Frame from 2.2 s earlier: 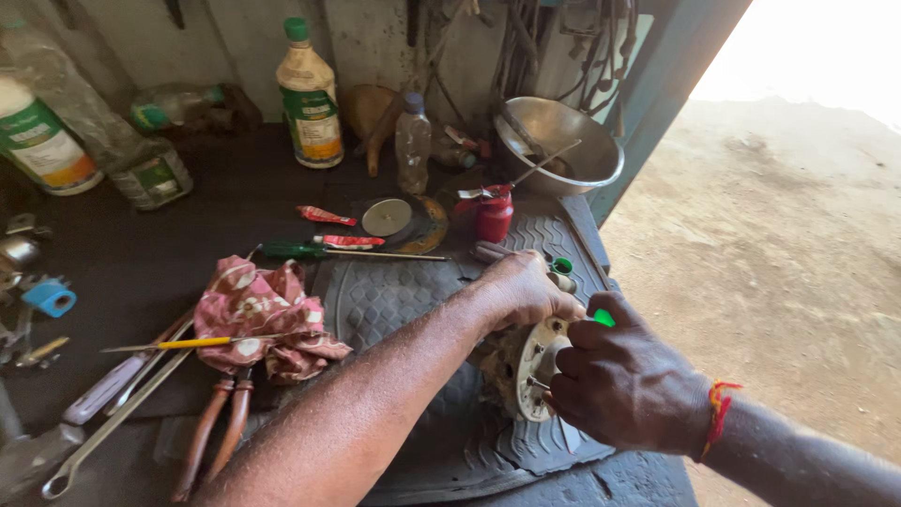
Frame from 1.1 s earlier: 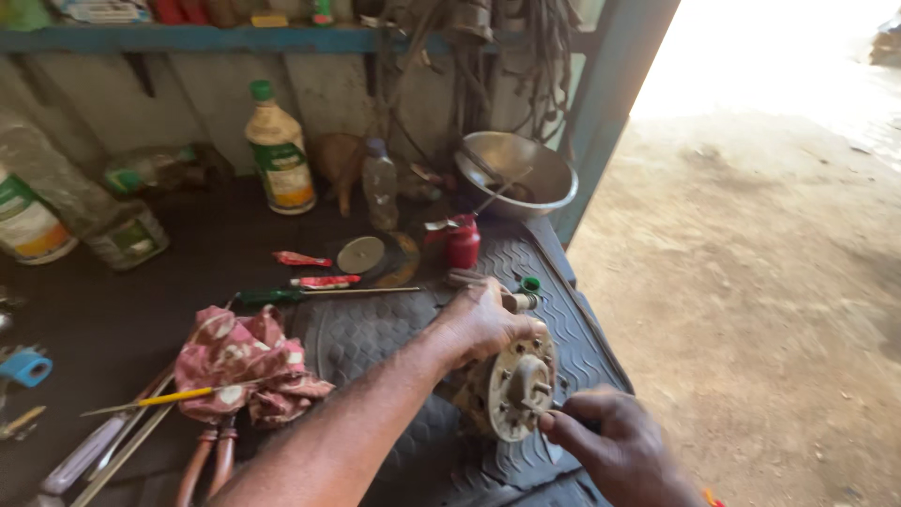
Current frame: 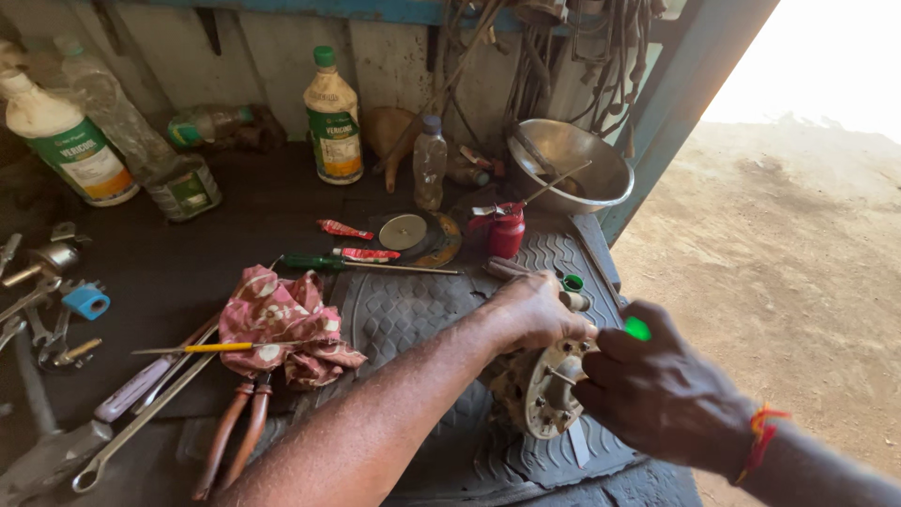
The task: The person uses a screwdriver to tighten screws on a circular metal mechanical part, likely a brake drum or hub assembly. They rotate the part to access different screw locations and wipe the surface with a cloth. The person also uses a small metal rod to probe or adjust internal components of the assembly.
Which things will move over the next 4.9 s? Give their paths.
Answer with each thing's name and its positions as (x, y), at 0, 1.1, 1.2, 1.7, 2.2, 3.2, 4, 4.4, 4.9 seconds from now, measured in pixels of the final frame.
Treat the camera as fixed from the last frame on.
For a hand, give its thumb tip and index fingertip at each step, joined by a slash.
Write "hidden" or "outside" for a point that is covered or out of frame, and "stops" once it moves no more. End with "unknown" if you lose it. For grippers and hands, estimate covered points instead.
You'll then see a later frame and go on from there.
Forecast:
bright green-handled screwdriver: (631, 334) (570, 396) (569, 389) (606, 367) (697, 347) (594, 380) (700, 353) (697, 348) (637, 311)
left hand: (595, 337)/(576, 308) (606, 345)/(574, 299) (609, 343)/(578, 304) (607, 322)/(586, 301) (610, 328)/(581, 309) (611, 345)/(578, 302) (586, 324)/(557, 293) (584, 325)/(557, 295) (591, 336)/(559, 301)
right hand: (584, 398)/(594, 402) (567, 396)/(570, 407) (570, 401)/(585, 418) (598, 383)/(616, 392) (598, 384)/(608, 383) (592, 387)/(624, 426) (597, 373)/(626, 390) (595, 369)/(627, 388) (618, 376)/(609, 376)

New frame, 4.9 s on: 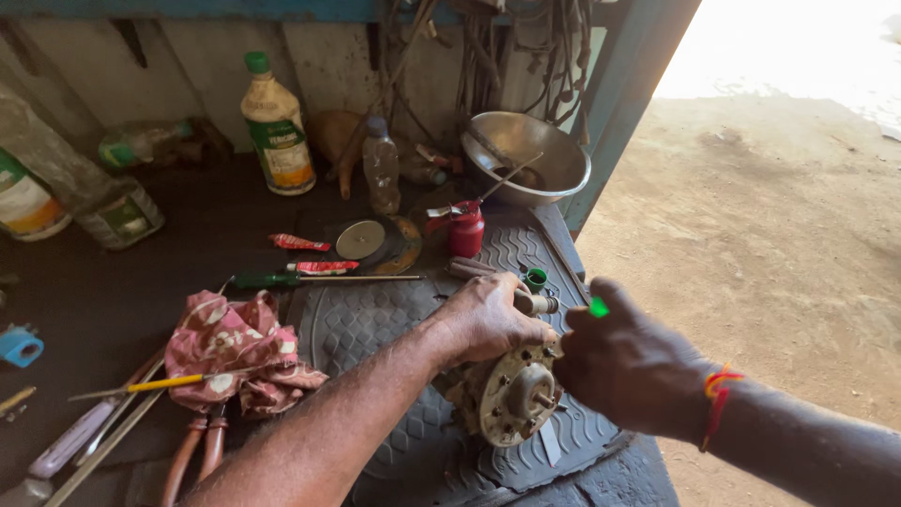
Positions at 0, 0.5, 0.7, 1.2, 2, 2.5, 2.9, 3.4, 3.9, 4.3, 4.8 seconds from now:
circular metal mechanical assembly: (512, 386) (513, 388) (511, 387) (509, 382) (491, 365) (488, 364) (489, 375) (488, 376) (486, 390) (494, 385) (497, 381)
bright green-handled screwdriver: (595, 310) (604, 308) (608, 297) (617, 307) (631, 325) (622, 319) (569, 314) (538, 357) (537, 376) (546, 370) (550, 363)
left hand: (551, 341)/(519, 305) (547, 344)/(531, 328) (545, 341)/(538, 322) (545, 341)/(514, 294) (505, 328)/(483, 286) (503, 327)/(485, 287) (507, 343)/(483, 290) (509, 338)/(484, 286) (502, 350)/(478, 302) (511, 353)/(488, 302) (518, 343)/(488, 291)
right hand: (582, 379)/(573, 380) (579, 369)/(578, 374) (565, 366)/(580, 375) (547, 355)/(579, 354) (544, 364)/(554, 362) (540, 366)/(549, 365) (552, 377)/(553, 383) (538, 367)/(572, 374) (536, 376)/(549, 388) (542, 373)/(554, 398) (554, 368)/(562, 388)

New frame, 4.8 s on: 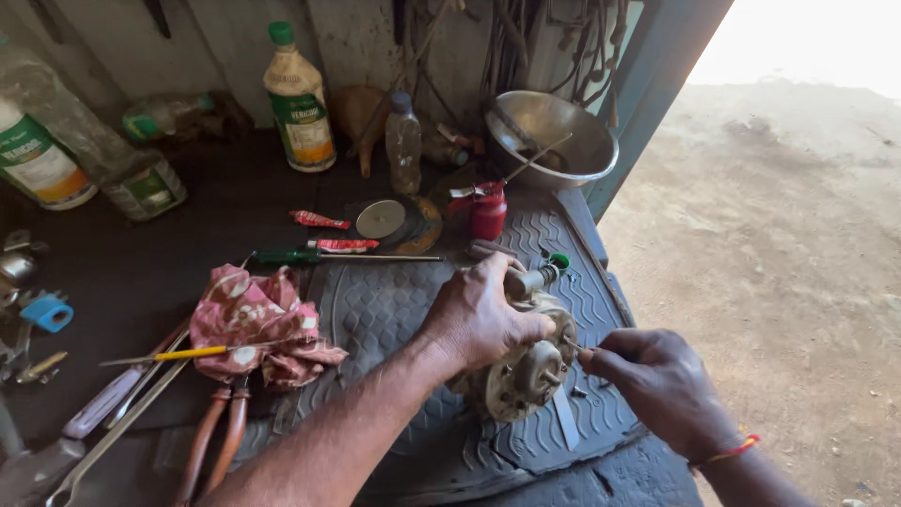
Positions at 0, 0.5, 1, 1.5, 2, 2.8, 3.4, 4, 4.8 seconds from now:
circular metal mechanical assembly: (524, 363) (519, 356) (508, 349) (513, 351) (517, 354) (525, 341) (510, 345) (514, 353) (519, 350)
bright green-handled screwdriver: (577, 348) (600, 362) (652, 340) (635, 327) (624, 316) (571, 350) (643, 359) (587, 341) (551, 387)
left hand: (549, 326)/(517, 272) (533, 314)/(503, 270) (526, 305)/(499, 261) (535, 312)/(507, 265) (536, 316)/(510, 270) (546, 299)/(517, 255) (529, 301)/(502, 265) (535, 314)/(508, 273) (545, 307)/(513, 265)
right hand: (583, 353)/(589, 373) (602, 374)/(620, 372) (567, 381)/(585, 384) (582, 390)/(587, 388) (578, 382)/(592, 387) (574, 357)/(613, 370) (558, 403)/(565, 396) (561, 409)/(569, 412) (554, 396)/(569, 395)

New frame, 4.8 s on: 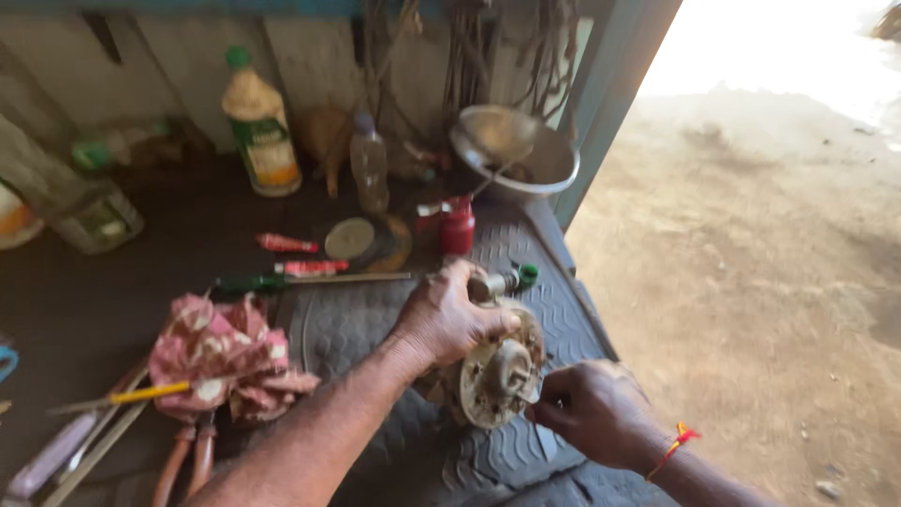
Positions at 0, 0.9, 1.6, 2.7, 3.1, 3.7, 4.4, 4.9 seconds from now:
circular metal mechanical assembly: (493, 366) (492, 363) (496, 368) (402, 342) (432, 366) (440, 374) (440, 365) (434, 362)
bright green-handled screwdriver: (527, 401) (591, 378) (534, 381) hidden hidden (525, 427) stops
left hand: (515, 323)/(483, 282) (510, 320)/(481, 284) (515, 321)/(481, 285) (354, 315)/(359, 332) (395, 318)/(407, 317) (406, 325)/(412, 313) (407, 317)/(412, 311) (407, 316)/(407, 308)
right hand: (529, 411)/(544, 409) (510, 430)/(519, 427) (517, 433)/(536, 432) (440, 449)/(455, 430) (492, 427)/(487, 423) (491, 370)/(471, 312) (504, 411)/(497, 373) (378, 462)/(413, 368)

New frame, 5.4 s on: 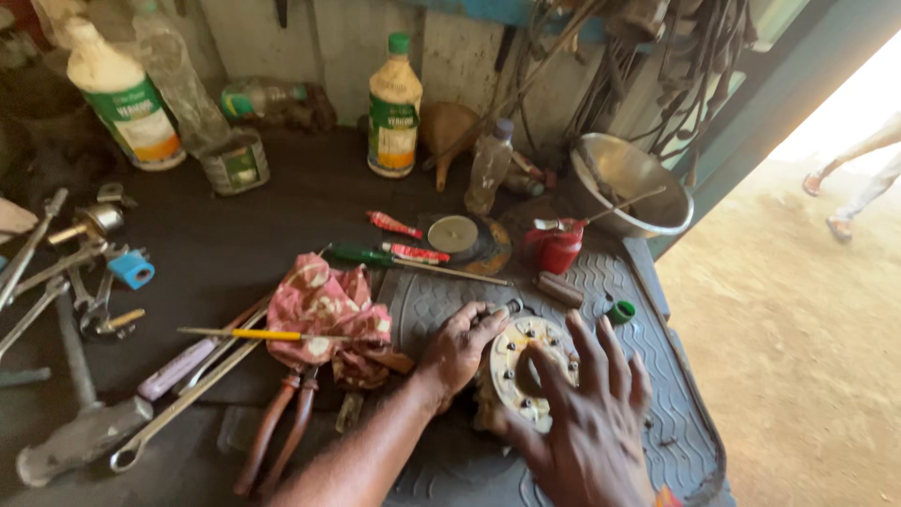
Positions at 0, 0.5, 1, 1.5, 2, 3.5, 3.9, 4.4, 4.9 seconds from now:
circular metal mechanical assembly: (524, 375) (523, 372) (510, 367) (504, 354) (511, 361) (527, 370) (549, 353) stops
pink patterned cloth: (329, 318) (329, 318) (329, 318) (329, 318) (329, 318) (329, 318) (329, 318) (343, 261) (535, 384)
left hand: (499, 315)/(505, 318) (494, 313)/(501, 317) (494, 311)/(500, 314) (496, 313)/(504, 319) (495, 312)/(502, 317) (493, 310)/(495, 313) (431, 319)/(413, 290) (313, 236)/(306, 244) (572, 431)/(577, 405)
right hand: (494, 419)/(531, 350) (517, 371)/(526, 334) (512, 360)/(523, 312) (491, 397)/(523, 321) (518, 364)/(536, 323) (559, 411)/(583, 354) (596, 409)/(580, 382) (604, 417)/(605, 384) (596, 393)/(553, 378)

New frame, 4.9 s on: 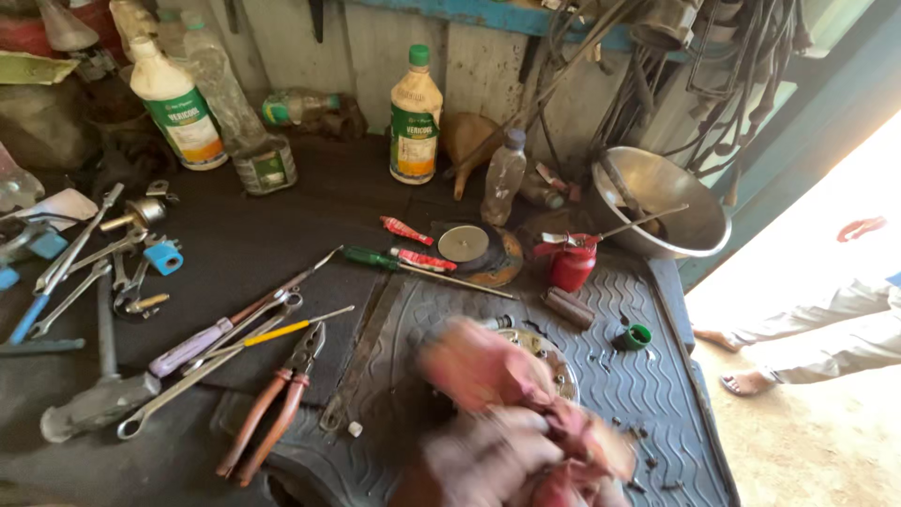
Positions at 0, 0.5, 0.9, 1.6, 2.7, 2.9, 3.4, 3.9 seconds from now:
circular metal mechanical assembly: (541, 355) (517, 391) (496, 395) (497, 377) (510, 388) (510, 389) (524, 387) (524, 387)
pink patterned cloth: (518, 400) (625, 376) (538, 382) (531, 400) (618, 408) (759, 396) (466, 440) (311, 392)
left hand: (528, 450)/(537, 423) (515, 465)/(453, 351) (512, 459)/(455, 363) (508, 449)/(454, 365) (509, 462)/(454, 358) (509, 462)/(453, 359) (451, 443)/(439, 385) (337, 415)/(294, 345)
right hand: (592, 418)/(550, 398) (648, 403)/(634, 381) (549, 406)/(532, 362) (527, 443)/(533, 408) (577, 401)/(572, 351) (542, 416)/(533, 373) (497, 483)/(515, 411) (723, 506)/(746, 470)

